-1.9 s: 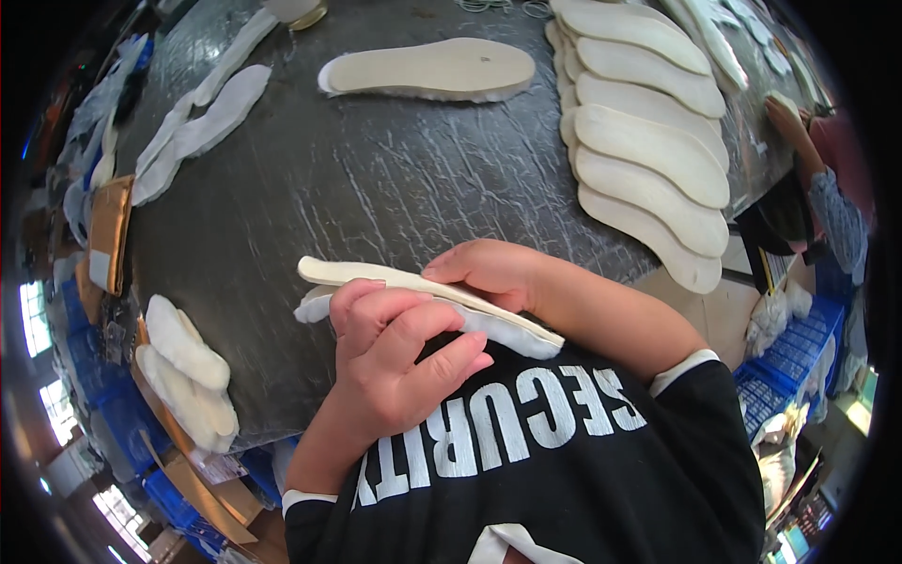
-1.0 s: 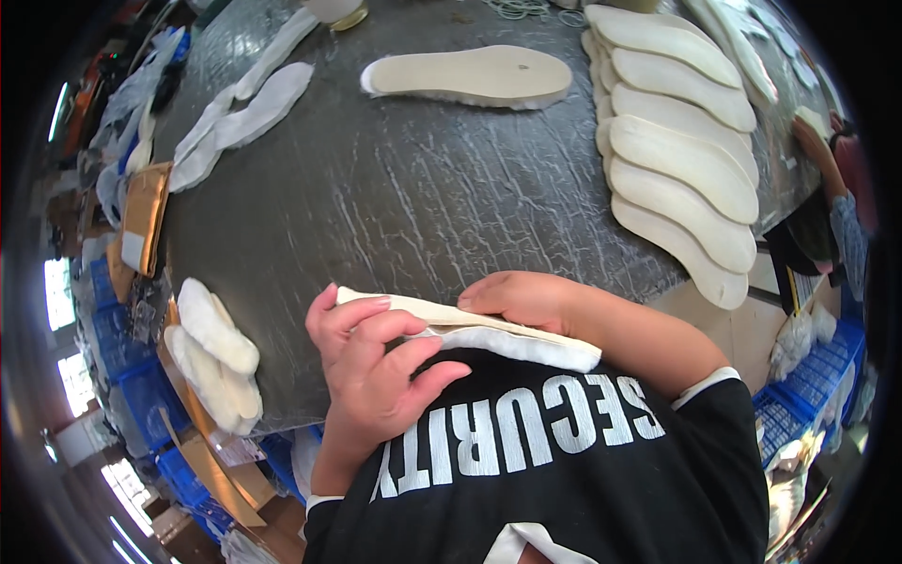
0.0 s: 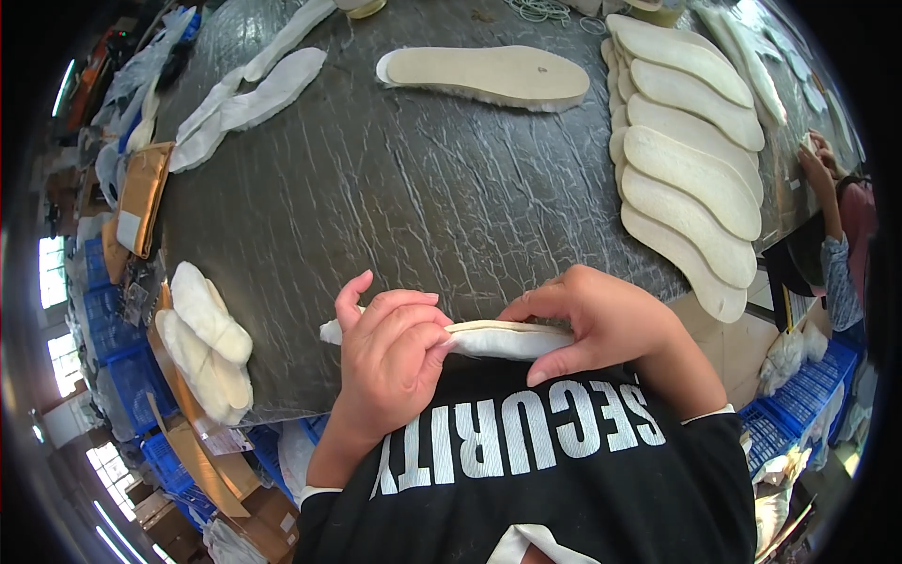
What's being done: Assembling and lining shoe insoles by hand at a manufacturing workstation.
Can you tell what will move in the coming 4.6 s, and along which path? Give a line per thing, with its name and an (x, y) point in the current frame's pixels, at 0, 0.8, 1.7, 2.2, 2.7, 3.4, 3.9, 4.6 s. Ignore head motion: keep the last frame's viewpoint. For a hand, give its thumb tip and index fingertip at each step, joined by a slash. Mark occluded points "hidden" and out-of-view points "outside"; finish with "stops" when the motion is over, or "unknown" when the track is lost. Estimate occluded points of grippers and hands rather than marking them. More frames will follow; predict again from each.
cream felt insole with white fur lining: (472, 338) (463, 330) (451, 337) (455, 353) (459, 358) (440, 357) stops
left hand: (448, 339)/(439, 343) (445, 353)/(432, 336) (382, 340)/(366, 338) (388, 359)/(371, 362) (386, 356)/(368, 354) (405, 369)/(390, 371) (424, 372)/(402, 372) (419, 381)/(398, 387)
right hand: (526, 362)/(508, 334) (506, 345)/(505, 327) (498, 351)/(515, 336) (516, 368)/(490, 339) (508, 362)/(490, 345) (469, 369)/(446, 341) (464, 371)/(445, 350) (477, 362)/(456, 343)

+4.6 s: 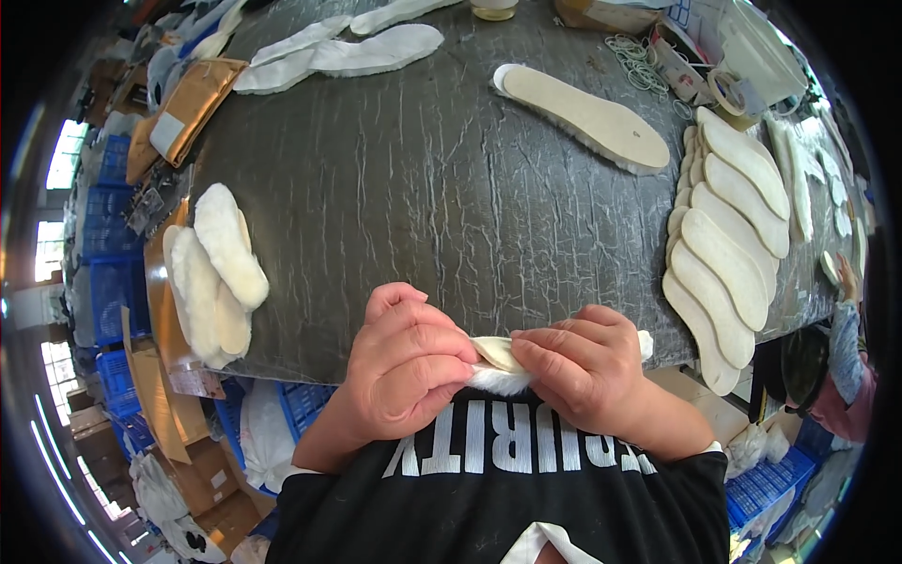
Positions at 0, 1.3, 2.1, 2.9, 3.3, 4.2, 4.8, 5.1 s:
cream felt insole with white fur lining: (505, 361) (528, 331) (564, 315) (583, 260) (580, 272) (557, 261) (547, 259) (542, 268)
left hand: (476, 374)/(462, 375) (491, 360)/(471, 361) (487, 371)/(464, 289) (552, 308)/(536, 266) (540, 308)/(533, 289) (539, 262)/(545, 253) (538, 257)/(535, 257) (538, 258)/(531, 258)
right hand: (530, 370)/(523, 347) (548, 360)/(541, 330) (589, 309)/(588, 285) (633, 209)/(627, 189) (630, 228)/(625, 205) (601, 264)/(595, 223) (581, 262)/(596, 229) (582, 272)/(594, 234)

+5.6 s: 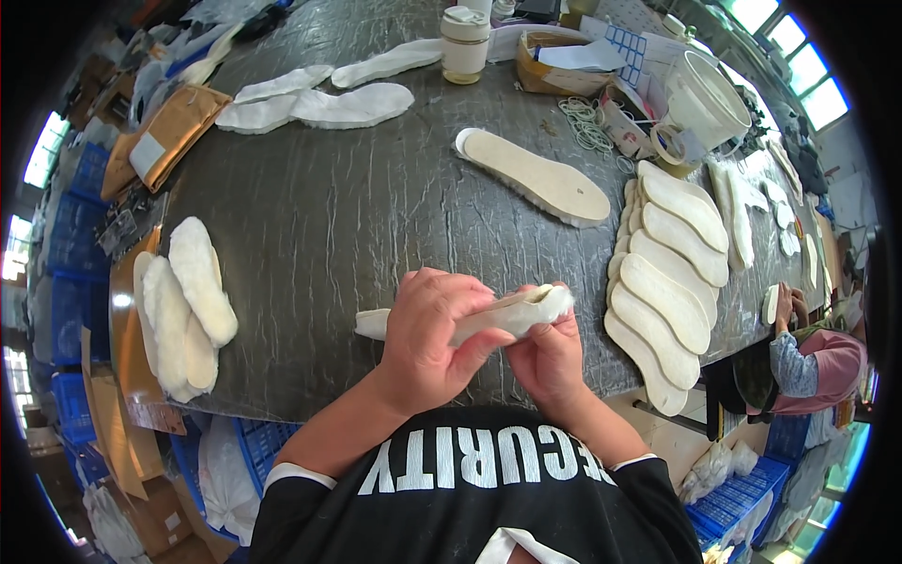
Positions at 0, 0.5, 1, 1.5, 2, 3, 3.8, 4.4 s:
cream felt insole with white fur lining: (486, 319) (520, 330) (495, 352) (499, 361) (476, 347) (451, 263) (443, 269) (428, 280)
left hand: (502, 326)/(489, 303) (506, 341)/(512, 325) (498, 348)/(488, 348) (497, 359)/(506, 349) (491, 406)/(517, 391) (439, 387)/(454, 357) (434, 353)/(428, 315) (384, 367)/(388, 342)
right hand: (534, 319)/(545, 299) (533, 342)/(542, 318) (510, 370)/(530, 344) (529, 358)/(541, 362) (532, 423)/(556, 385) (439, 304)/(437, 256) (486, 180)/(483, 162) (500, 179)/(453, 211)

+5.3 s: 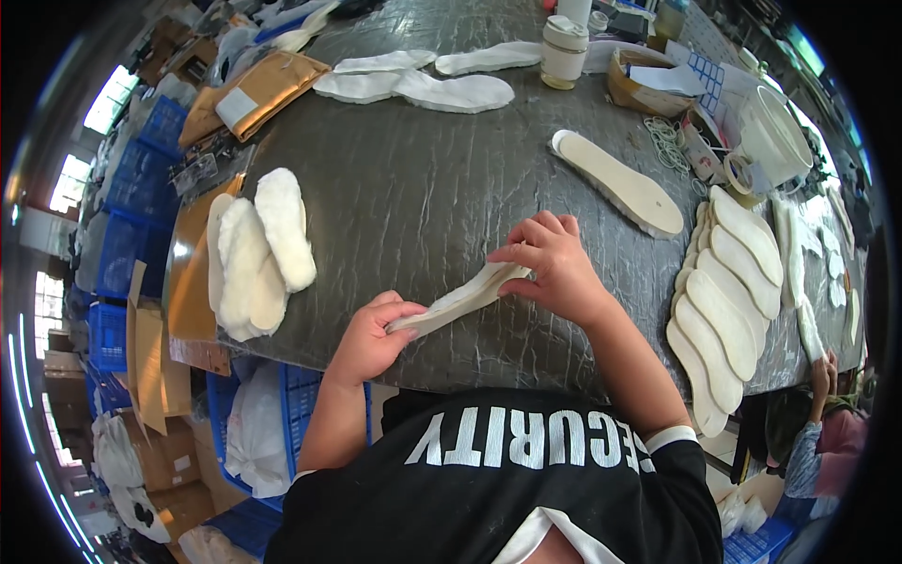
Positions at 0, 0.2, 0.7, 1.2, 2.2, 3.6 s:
cream felt insole with white fur lining: (462, 299) (459, 304) (252, 208) (499, 140) (624, 167) (624, 167)
white fur lining piece: (454, 93) (454, 93) (454, 93) (454, 93) (511, 196) (579, 309)
white fur lining piece: (357, 87) (357, 87) (357, 87) (357, 87) (434, 116) (406, 176)
left hand: (413, 336)/(424, 314) (416, 336)/(427, 316) (247, 267)/(240, 256) (405, 135)/(415, 119) (509, 226)/(510, 224) (512, 243)/(520, 234)
right hand: (506, 291)/(500, 269) (501, 284)/(500, 271) outside outside (563, 277)/(575, 255) (618, 360)/(626, 340)

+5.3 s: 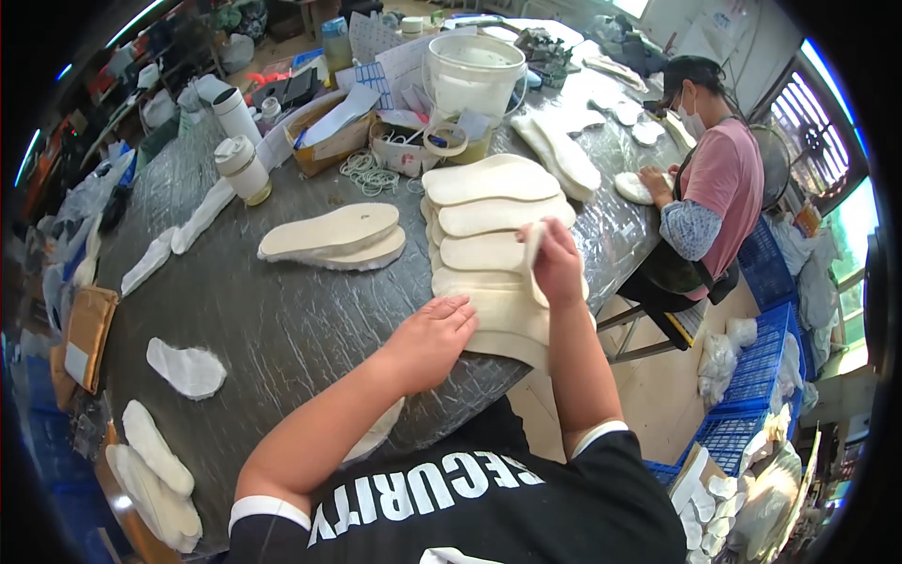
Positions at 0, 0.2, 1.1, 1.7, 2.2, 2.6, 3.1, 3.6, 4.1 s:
white fur lining piece: (374, 430) (374, 430) (374, 430) (392, 401) (395, 399) (393, 403) stops
cream felt insole marked 4: (534, 261) (659, 253) (271, 355) (338, 437) stops
left hand: (450, 349)/(471, 330) (461, 325)/(462, 311) (265, 412)/(299, 372) (342, 489)/(312, 431) (345, 488)/(316, 434) (344, 486)/(315, 432) (344, 485)/(315, 431) stops
right hand: (540, 233)/(536, 228) (699, 242)/(695, 237) (380, 398)/(362, 389) (412, 400)/(395, 396) (413, 408)/(408, 389) (411, 405)/(406, 394) (411, 406)/(404, 394) (411, 407)/(402, 396) (418, 412)/(403, 403)

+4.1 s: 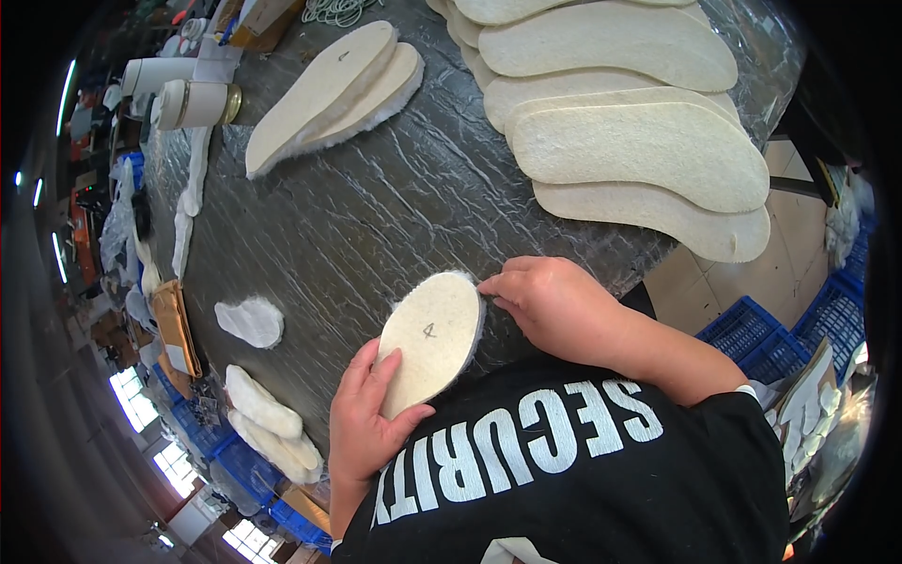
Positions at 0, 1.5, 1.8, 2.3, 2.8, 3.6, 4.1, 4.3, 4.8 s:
white fur lining piece: (478, 307) (483, 303) (403, 304) (411, 336) (417, 327) (384, 336) (403, 315) (400, 310) (398, 309)
cream felt insole marked 4: (421, 352) (427, 345) (429, 353) (428, 363) (429, 351) (394, 361) (419, 342) (419, 335) (421, 330)
left hand: (435, 412)/(392, 355) (444, 395)/(402, 344) (456, 402)/(408, 339) (388, 394)/(375, 381) (381, 371)/(369, 367) (357, 358)/(354, 344) (376, 349)/(376, 347) (379, 350)/(381, 352) (376, 361)/(375, 359)
right hand: (512, 307)/(490, 296) (510, 365)/(505, 348) (494, 344)/(415, 287) (520, 352)/(456, 283) (514, 358)/(464, 274) (409, 356)/(386, 339) (423, 332)/(405, 325) (421, 322)/(406, 313) (422, 316)/(407, 307)

